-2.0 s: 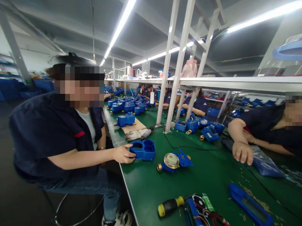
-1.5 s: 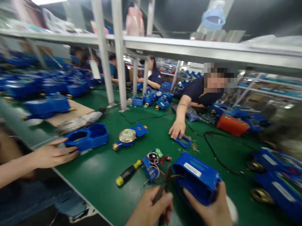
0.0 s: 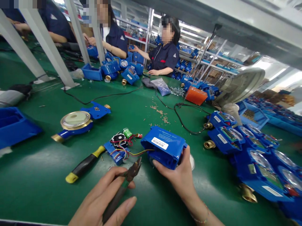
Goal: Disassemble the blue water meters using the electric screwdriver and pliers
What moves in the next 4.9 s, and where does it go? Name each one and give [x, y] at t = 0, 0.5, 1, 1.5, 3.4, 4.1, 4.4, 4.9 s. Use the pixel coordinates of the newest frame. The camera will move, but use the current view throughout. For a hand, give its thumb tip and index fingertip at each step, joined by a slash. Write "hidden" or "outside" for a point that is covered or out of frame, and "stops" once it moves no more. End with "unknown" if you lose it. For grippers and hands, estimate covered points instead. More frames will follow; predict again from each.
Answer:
blue meter housing with clear window and label: [163, 148] [165, 148] [164, 150] [164, 150] [164, 147] [161, 155] stops
dark-handled pliers: [124, 185] hidden hidden hidden hidden hidden hidden [146, 138]
right hand: [155, 160]/[173, 146] [156, 159]/[172, 142] [156, 159]/[172, 142] [154, 161]/[172, 144] [159, 158]/[172, 135] [158, 160]/[166, 139] [158, 162]/[164, 139] [162, 153]/[166, 138]

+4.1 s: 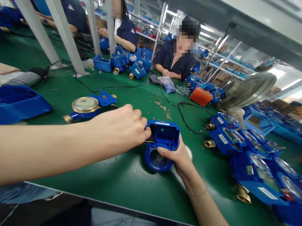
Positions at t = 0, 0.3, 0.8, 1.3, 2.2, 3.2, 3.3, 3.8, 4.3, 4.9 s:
dark-handled pliers: hidden hidden [150, 127] [145, 117] [138, 116] stops
left hand: [138, 131]/[140, 134] [136, 133]/[140, 134] [129, 116]/[143, 119] [143, 119]/[146, 114] [146, 136]/[148, 139] [151, 135]/[154, 139] [149, 135]/[152, 139] [151, 134]/[154, 138] [150, 134]/[153, 138] [152, 137]/[155, 139]
right hand: [159, 148]/[167, 132] [159, 149]/[166, 132] [163, 142]/[168, 131] [160, 148]/[170, 131] [158, 146]/[168, 130] [156, 148]/[166, 131] [156, 148]/[166, 131] [157, 147]/[167, 132] [154, 149]/[166, 132] [157, 149]/[164, 132]

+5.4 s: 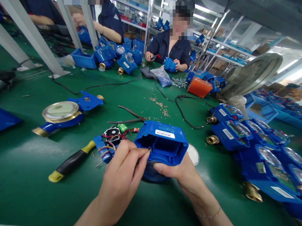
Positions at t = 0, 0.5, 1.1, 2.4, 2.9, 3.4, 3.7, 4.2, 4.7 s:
blue meter housing with clear window and label: [161, 148] [160, 149] [162, 149] [125, 194] [108, 201] [133, 162] [123, 166] [157, 140] [154, 149]
dark-handled pliers: [130, 117] [130, 117] [130, 117] hidden hidden outside outside hidden hidden
right hand: [155, 166]/[162, 133] [153, 170]/[153, 139] [156, 159]/[161, 135] [144, 163]/[131, 169] [122, 189]/[118, 208] [132, 184]/[131, 189] [121, 183]/[120, 190] [149, 167]/[157, 127] [146, 165]/[155, 138]

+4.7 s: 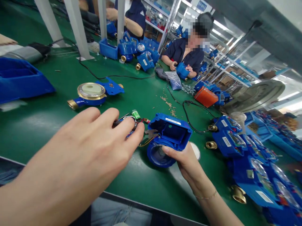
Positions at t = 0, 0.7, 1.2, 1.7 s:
right hand: [162, 147]/[168, 130] [166, 148]/[171, 127] [167, 147]/[171, 126] [169, 150]/[169, 126]

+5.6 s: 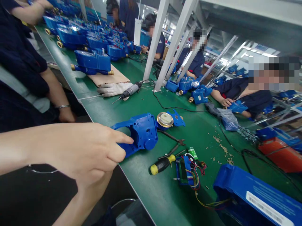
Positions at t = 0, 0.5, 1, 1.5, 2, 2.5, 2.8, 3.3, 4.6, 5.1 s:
blue meter housing with clear window and label: hidden [250, 209] [256, 215] [248, 214] [240, 209] [241, 209] [239, 211] [239, 209] [250, 218] [252, 222]
dark-handled pliers: [172, 142] [172, 142] [172, 142] [172, 142] [172, 142] [172, 142] [172, 142] [172, 142] [180, 137] [230, 193]

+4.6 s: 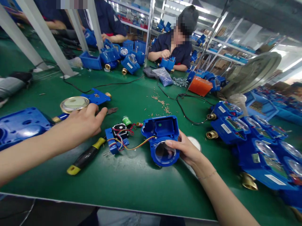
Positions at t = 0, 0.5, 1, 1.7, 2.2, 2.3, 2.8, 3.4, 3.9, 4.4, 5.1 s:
blue meter housing with clear window and label: [161, 138] [162, 140] [161, 140] [162, 142] [163, 147] [163, 147] [165, 151] [163, 148] stops
dark-handled pliers: [105, 112] [139, 132] hidden hidden [134, 126] [133, 126] [131, 130] [137, 147] [139, 148] [127, 141] [130, 140]
left hand: [101, 119]/[107, 110] [128, 129]/[137, 127] unknown
right hand: [165, 141]/[166, 131] [164, 143]/[166, 132] [164, 145]/[164, 132] [163, 146]/[164, 132] [165, 152]/[161, 134] [165, 154]/[160, 134] [168, 159]/[158, 136] [167, 153]/[162, 136] [166, 154]/[162, 135] stops

